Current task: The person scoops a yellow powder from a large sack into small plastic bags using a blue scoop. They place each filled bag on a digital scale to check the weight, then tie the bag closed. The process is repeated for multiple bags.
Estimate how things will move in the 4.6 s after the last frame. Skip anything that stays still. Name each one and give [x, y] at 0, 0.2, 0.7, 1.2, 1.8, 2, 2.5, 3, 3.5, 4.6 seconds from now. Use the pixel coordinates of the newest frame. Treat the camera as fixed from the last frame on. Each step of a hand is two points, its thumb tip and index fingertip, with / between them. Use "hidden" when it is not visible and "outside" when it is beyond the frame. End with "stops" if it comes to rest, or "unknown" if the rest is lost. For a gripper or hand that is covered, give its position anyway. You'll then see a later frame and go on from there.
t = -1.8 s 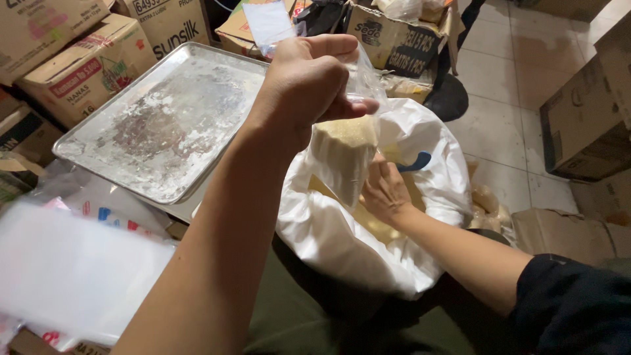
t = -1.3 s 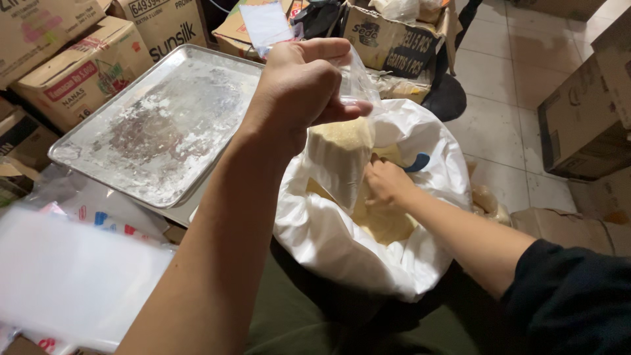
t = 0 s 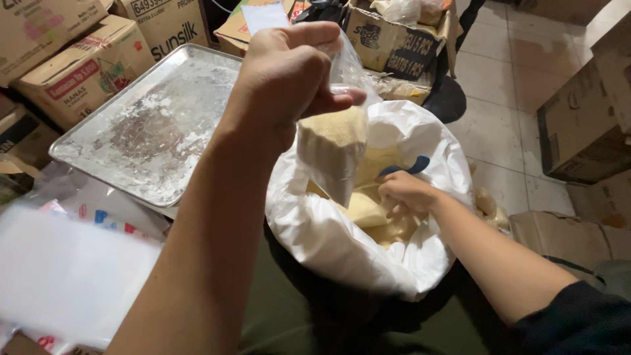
small clear plastic bag of yellow powder: [332, 143] [322, 132] [322, 134] [259, 83] [131, 83] [119, 100] [163, 122] [172, 128] [158, 123] [114, 107]
clear plastic measuring cup: [367, 207] [366, 205] [373, 186] [382, 171] [293, 90] [274, 88] [254, 55] [221, 73] [192, 47] outside
left hand: [317, 70]/[335, 32] [305, 47]/[325, 3] [301, 45]/outside outside outside [61, 10]/outside [161, 83]/[196, 62] [179, 93]/[200, 75] [159, 76]/[183, 55] [66, 36]/outside
right hand: [382, 196]/[377, 191] [394, 201]/[378, 183] [398, 187]/[385, 178] [415, 176]/[390, 154] [344, 89]/[318, 74] [323, 84]/[301, 70] [298, 47]/[287, 34] [247, 51]/[249, 42] [181, 16]/outside outside

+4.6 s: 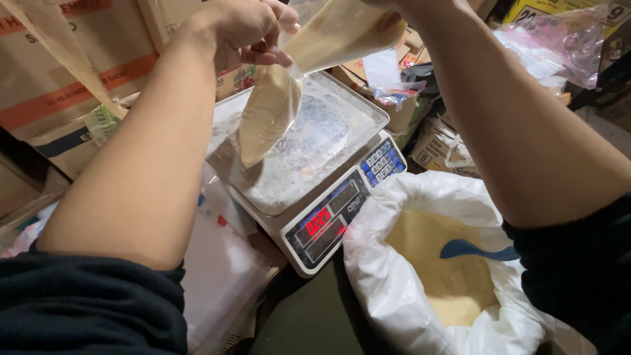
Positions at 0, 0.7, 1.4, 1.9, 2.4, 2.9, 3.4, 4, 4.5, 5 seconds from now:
small clear plastic bag of yellow powder: [269, 110] [278, 120] [318, 143] [322, 146] [319, 144] [315, 145] [319, 142] [321, 143] [290, 131] [292, 132]
clear plastic measuring cup: [345, 32] [359, 85] [425, 111] [428, 132] [455, 248] [421, 268] stops
blue plastic spoon scoop: [473, 250] [473, 250] [473, 250] [473, 250] [473, 250] [473, 250] [473, 250] [473, 250] [459, 252] [468, 243]
left hand: [268, 46]/[297, 22] [283, 61]/[315, 33] [330, 112]/[354, 96] [330, 116]/[352, 99] [327, 113]/[348, 95] [324, 115]/[344, 97] [325, 106]/[343, 92] [339, 107]/[349, 96] [348, 117]/[361, 108] [358, 114]/[363, 99]
right hand: [354, 13]/outside [389, 65]/[385, 68] [451, 99]/[445, 96] [455, 130]/[451, 128] [485, 253]/[456, 235] [447, 199]/[439, 198] [352, 122]/[351, 129] [360, 119]/[370, 121] [470, 264]/[468, 257] [478, 273]/[479, 271]

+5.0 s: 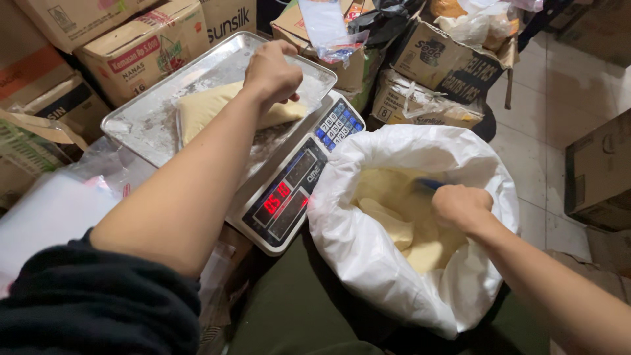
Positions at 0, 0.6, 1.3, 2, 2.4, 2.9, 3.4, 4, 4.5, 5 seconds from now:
small clear plastic bag of yellow powder: [225, 106] [254, 107] [246, 109] [250, 109] [250, 110] [252, 107] [250, 108] [257, 109] [217, 114] [232, 114]
blue plastic spoon scoop: [429, 185] [433, 185] [297, 78] [326, 84] [335, 83] [324, 75] [329, 82] [452, 172] [413, 235] [413, 235]
left hand: [291, 73]/[295, 55] [247, 47]/[246, 25] [223, 57]/[220, 40] [220, 59]/[220, 41] [222, 59]/[222, 44] [224, 58]/[224, 44] [219, 59]/[219, 44] [231, 59]/[232, 44] [276, 73]/[278, 60] [329, 71]/[295, 47]
right hand: [445, 213]/[445, 210] [466, 186]/[460, 180] [337, 78]/[338, 72] [371, 86]/[371, 95] [382, 86]/[380, 96] [366, 74]/[370, 70] [375, 82]/[373, 88] [489, 152]/[503, 163] [426, 191]/[425, 188] [334, 85]/[330, 72]

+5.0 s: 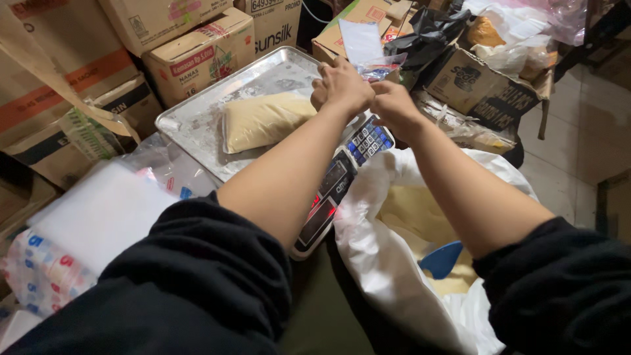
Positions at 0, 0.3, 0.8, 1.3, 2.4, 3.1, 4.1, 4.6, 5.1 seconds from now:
small clear plastic bag of yellow powder: [268, 120] [264, 118] [308, 109] [256, 84] [282, 99] [318, 105] [309, 138] [347, 143] [381, 111]
left hand: [366, 88]/[336, 63] [347, 91]/[332, 83] [319, 47]/[315, 53] outside [271, 50]/[259, 10] [319, 33]/[337, 45] [342, 68]/[351, 65] [362, 43]/[362, 65] [362, 27]/[373, 53]
right hand: [369, 101]/[365, 89] [359, 104]/[357, 98] [331, 89]/[328, 91] outside [244, 2]/[279, 13] outside [346, 23]/[345, 24] [404, 8]/[392, 10] [425, 2]/[415, 4]

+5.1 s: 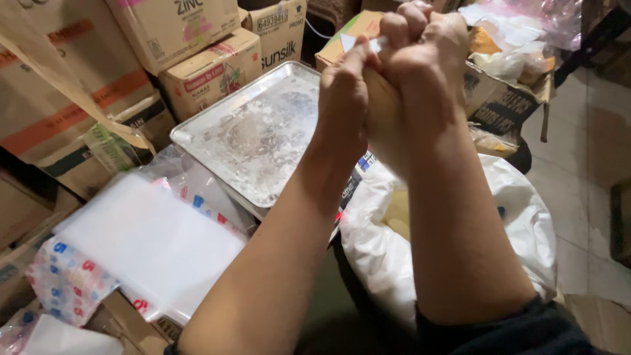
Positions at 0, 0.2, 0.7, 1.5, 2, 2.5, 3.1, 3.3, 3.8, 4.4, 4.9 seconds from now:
small clear plastic bag of yellow powder: [385, 118] [388, 135] [380, 136] [336, 137] [330, 144] [427, 83] [358, 80] [352, 66] [311, 118] [283, 119] [293, 144]
left hand: [365, 43]/[375, 65] [413, 39]/[418, 66] [382, 40]/[387, 63] [380, 91]/[380, 100] [364, 101]/[361, 95] unknown
right hand: [422, 20]/[412, 22] outside [398, 27]/[397, 17] [389, 97]/[399, 87] [384, 94]/[384, 97] [395, 51]/[381, 67] [294, 52]/[286, 61] [301, 73]/[299, 82] [303, 74]/[302, 74] [304, 47]/[294, 50] [307, 86]/[300, 86]

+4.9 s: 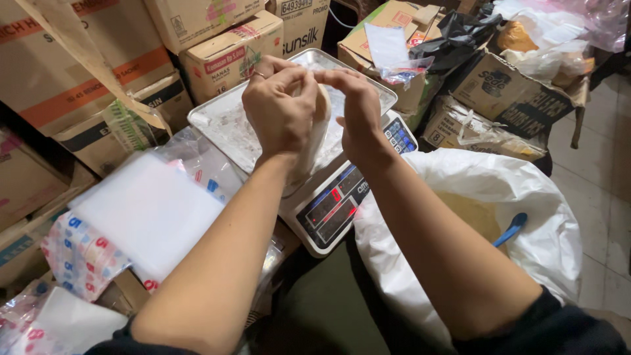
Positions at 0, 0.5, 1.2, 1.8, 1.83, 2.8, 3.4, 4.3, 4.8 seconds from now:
small clear plastic bag of yellow powder: [314, 133] [309, 152] [309, 133] [310, 132] [310, 132] [308, 135] [306, 129] [307, 141] [300, 138]
left hand: [310, 73]/[309, 71] [305, 90]/[317, 78] [295, 67]/[270, 46] [315, 80]/[309, 75] [315, 82]/[308, 76] [312, 68]/[310, 58] [311, 71]/[321, 75] [316, 75]/[318, 81] [312, 58]/[313, 66]
right hand: [331, 71]/[323, 72] [306, 86]/[315, 78] [311, 79]/[302, 74] [326, 84]/[320, 76] [325, 84]/[321, 75] [319, 74]/[333, 83] [319, 60]/[324, 80] [336, 43]/[344, 60] [292, 78]/[286, 67]

